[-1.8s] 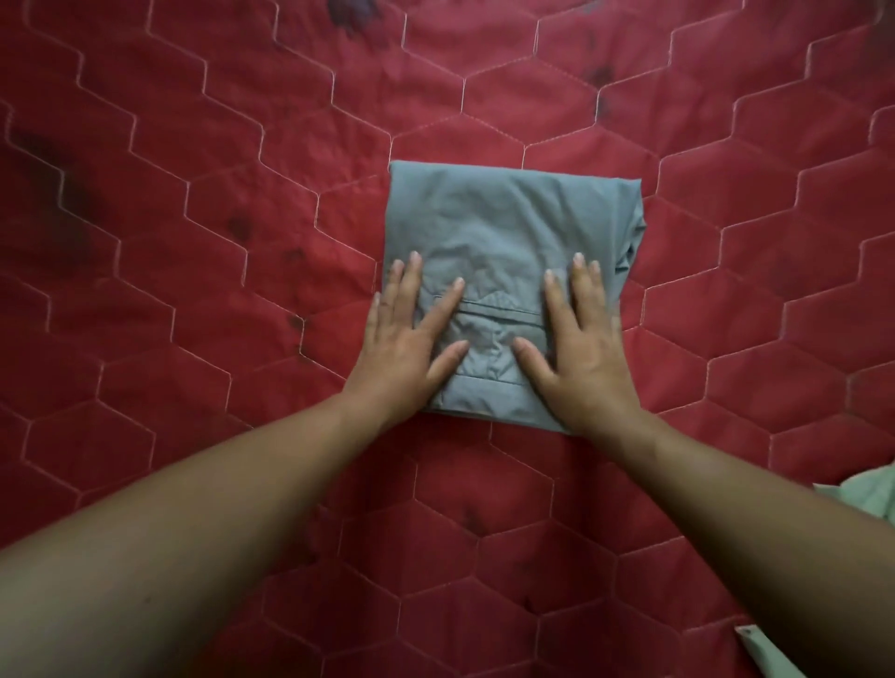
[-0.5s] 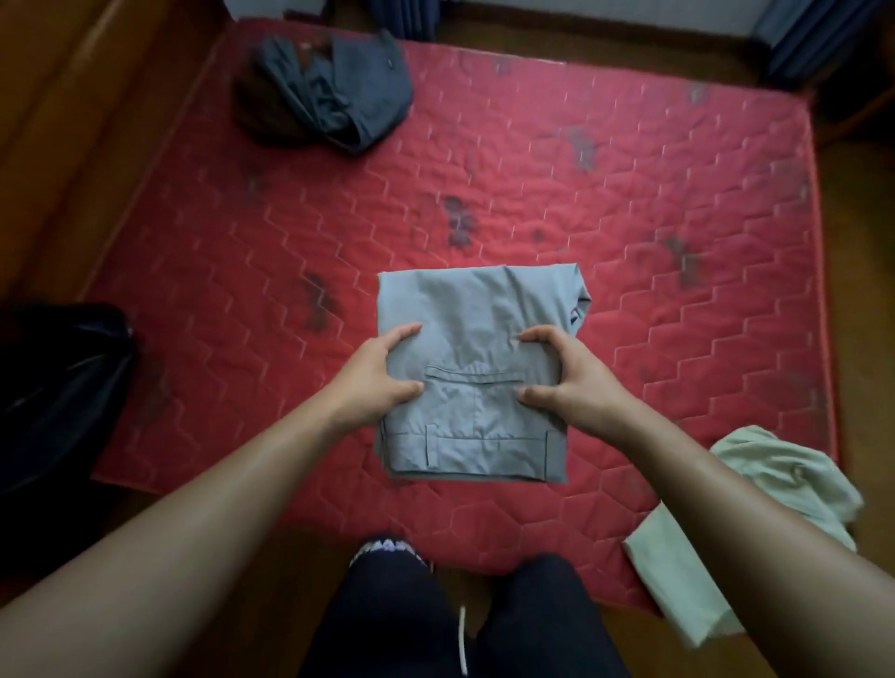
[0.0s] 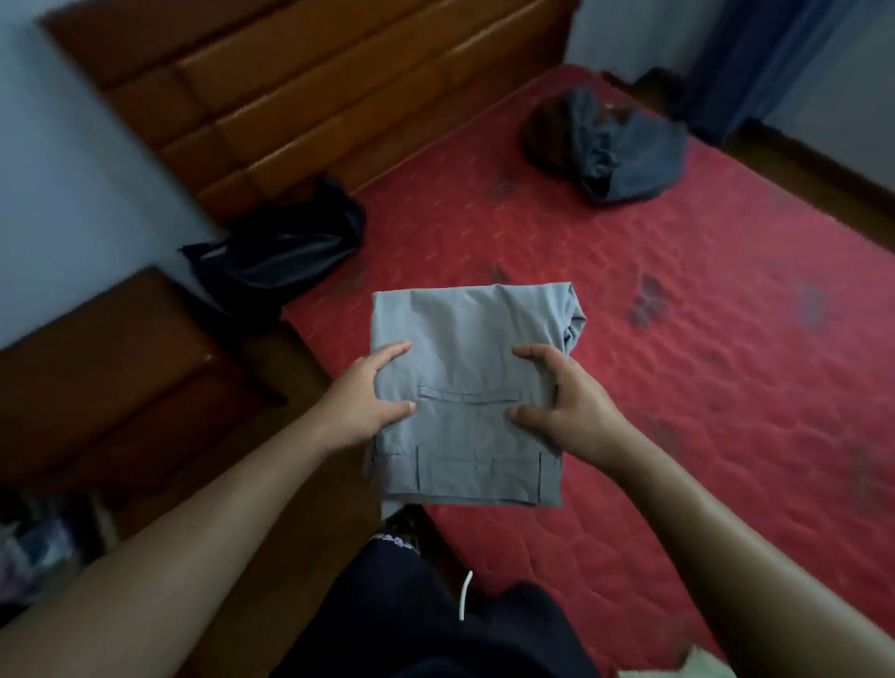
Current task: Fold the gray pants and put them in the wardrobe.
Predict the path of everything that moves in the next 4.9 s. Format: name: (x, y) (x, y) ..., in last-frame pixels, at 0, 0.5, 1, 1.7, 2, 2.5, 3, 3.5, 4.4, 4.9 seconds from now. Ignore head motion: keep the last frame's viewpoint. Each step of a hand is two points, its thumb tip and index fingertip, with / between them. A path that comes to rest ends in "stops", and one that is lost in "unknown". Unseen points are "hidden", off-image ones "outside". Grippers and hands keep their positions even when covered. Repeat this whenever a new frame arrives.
gray pants: (470, 391) (137, 453) outside outside outside outside outside outside stops
left hand: (415, 407)/(410, 342) (62, 503)/(15, 455) outside outside outside outside outside outside outside outside
right hand: (509, 413)/(516, 351) (163, 434)/(135, 376) outside outside outside outside outside outside outside outside

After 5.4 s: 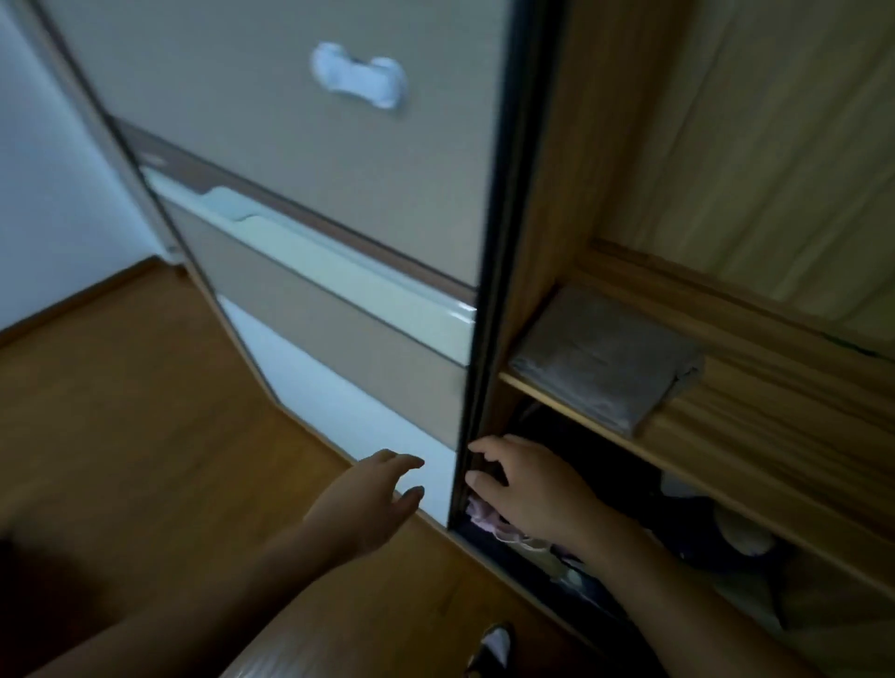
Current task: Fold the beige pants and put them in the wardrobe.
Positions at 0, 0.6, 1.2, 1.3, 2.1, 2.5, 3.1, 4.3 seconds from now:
left hand: (423, 485)/(425, 455) outside outside outside outside outside outside outside
right hand: (468, 469)/(468, 439) outside outside outside outside outside outside outside

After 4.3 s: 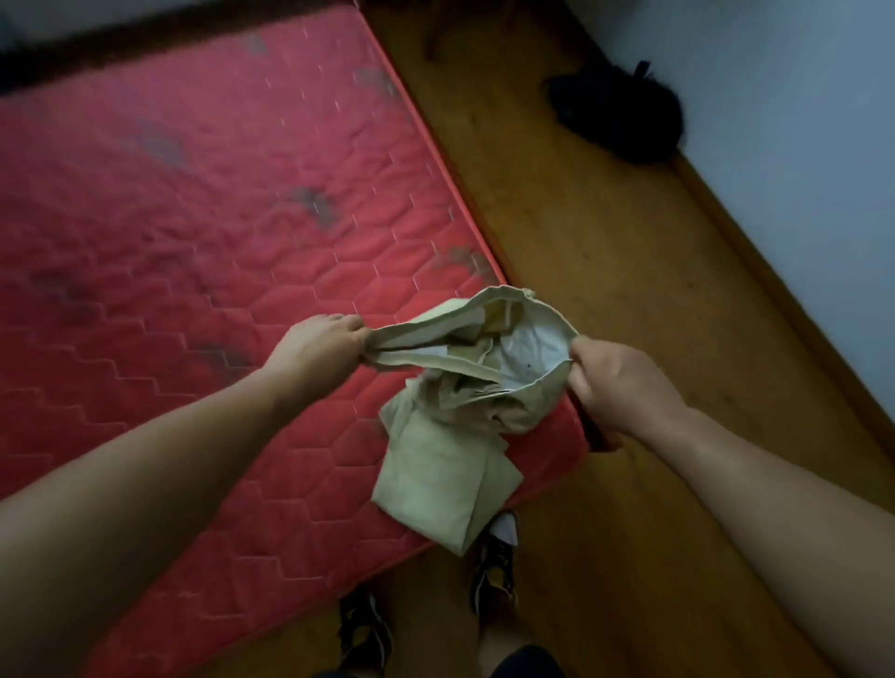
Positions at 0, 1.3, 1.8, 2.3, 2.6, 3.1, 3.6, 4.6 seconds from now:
beige pants: (464, 398) outside outside hidden hidden hidden hidden hidden

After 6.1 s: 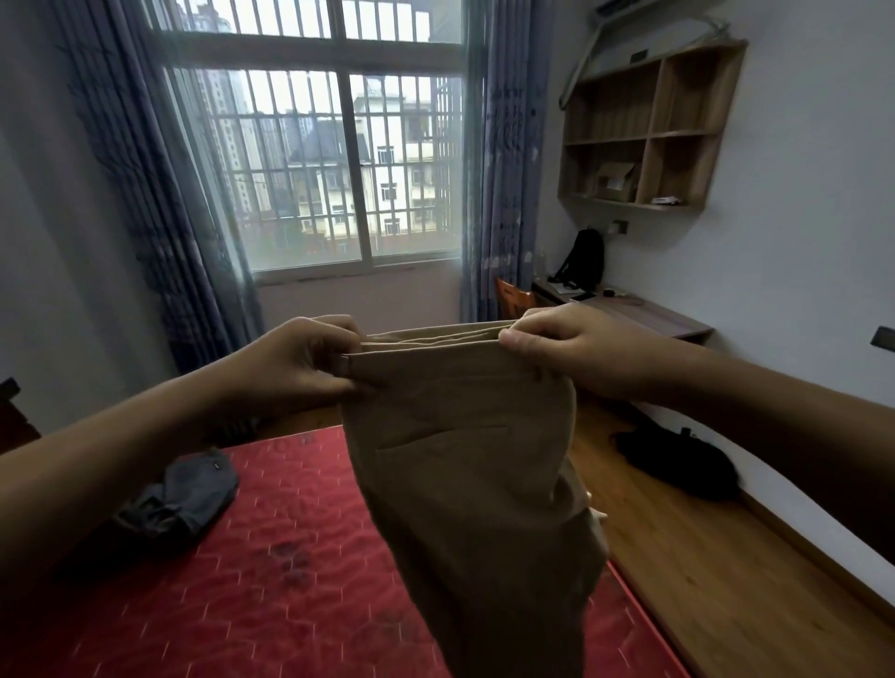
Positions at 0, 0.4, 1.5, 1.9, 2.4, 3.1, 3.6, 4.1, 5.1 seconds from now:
beige pants: (478, 489) (484, 477) (438, 443) (434, 467) (457, 456) (476, 471) (435, 454) (377, 484) (397, 537)
left hand: (372, 389)/(384, 372) (387, 369)/(414, 268) (444, 286)/(433, 282) (380, 324)/(419, 305) (396, 309)/(440, 297) (476, 348)/(468, 332) (330, 398)/(329, 370) (291, 389)/(296, 364) (347, 481)/(338, 468)
right hand: (499, 337)/(488, 357) (521, 333)/(500, 319) (498, 408)/(496, 417) (489, 426)/(485, 423) (512, 420)/(524, 421) (474, 357)/(463, 344) (457, 347)/(447, 338) (436, 378)/(446, 367) (433, 454)/(433, 451)

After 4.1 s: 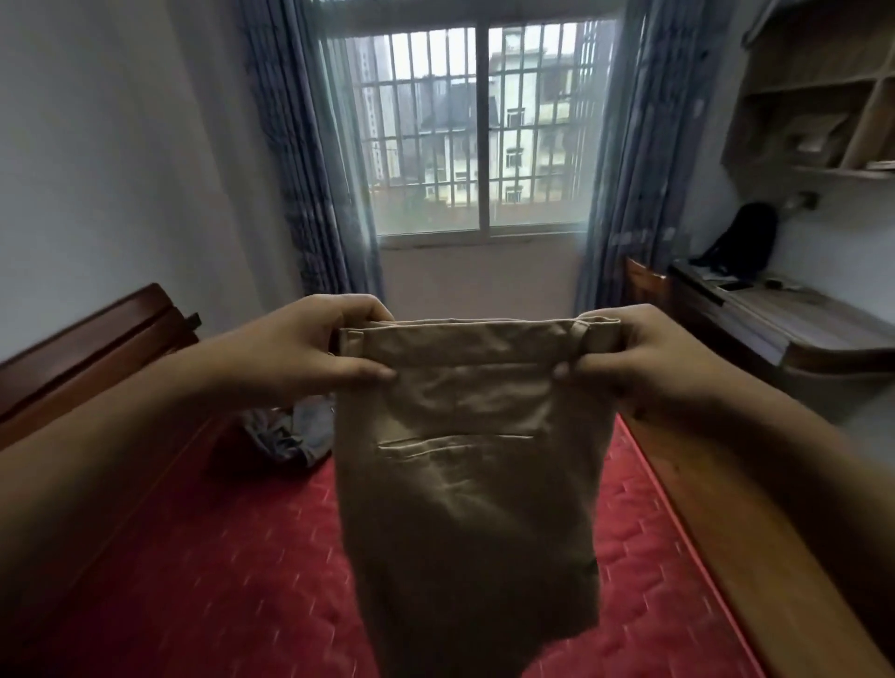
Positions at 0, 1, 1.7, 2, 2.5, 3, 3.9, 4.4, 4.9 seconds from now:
beige pants: (473, 489) (485, 526) (463, 468) (463, 468) (463, 468) (457, 588) (473, 672) (474, 658) (474, 658)
left hand: (394, 374)/(402, 346) (441, 457)/(434, 444) (447, 419)/(441, 397) (444, 533)/(441, 510) (447, 657)/(443, 621) outside outside outside outside
right hand: (554, 382)/(566, 370) (532, 448)/(533, 445) (489, 420)/(501, 400) (496, 527)/(502, 513) (497, 648)/(508, 633) outside outside outside outside

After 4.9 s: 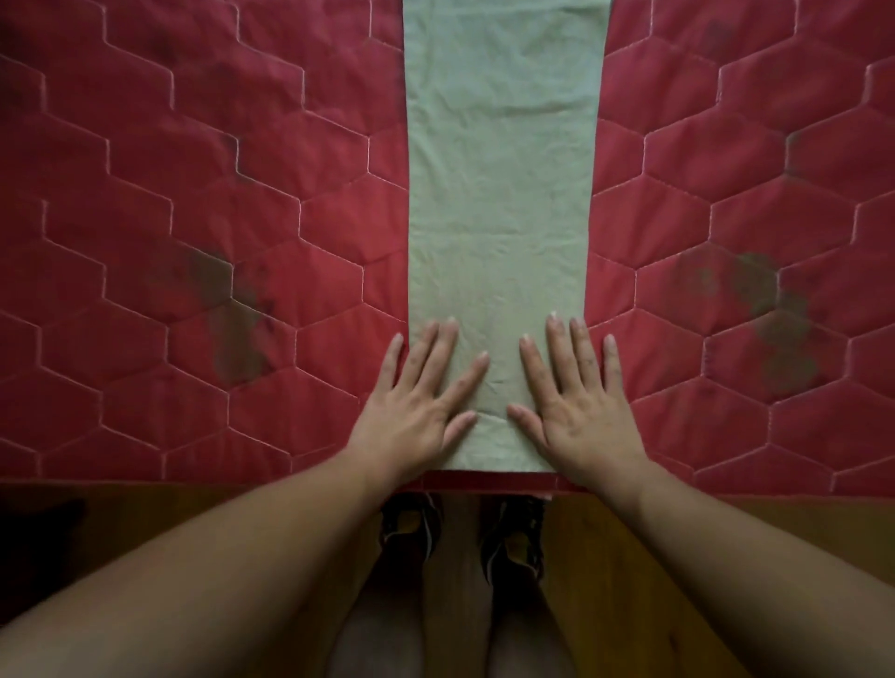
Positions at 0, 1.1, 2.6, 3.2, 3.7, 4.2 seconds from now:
beige pants: (501, 196) outside (509, 21) (512, 93) outside (506, 68)
left hand: (472, 409)/(475, 350) (362, 253)/(411, 258) (422, 250)/(421, 239) (437, 210)/(433, 205) outside (499, 139)/(480, 73)
right hand: (515, 402)/(534, 339) (653, 254)/(611, 254) (569, 222)/(555, 208) (570, 194)/(568, 195) outside (520, 151)/(538, 106)

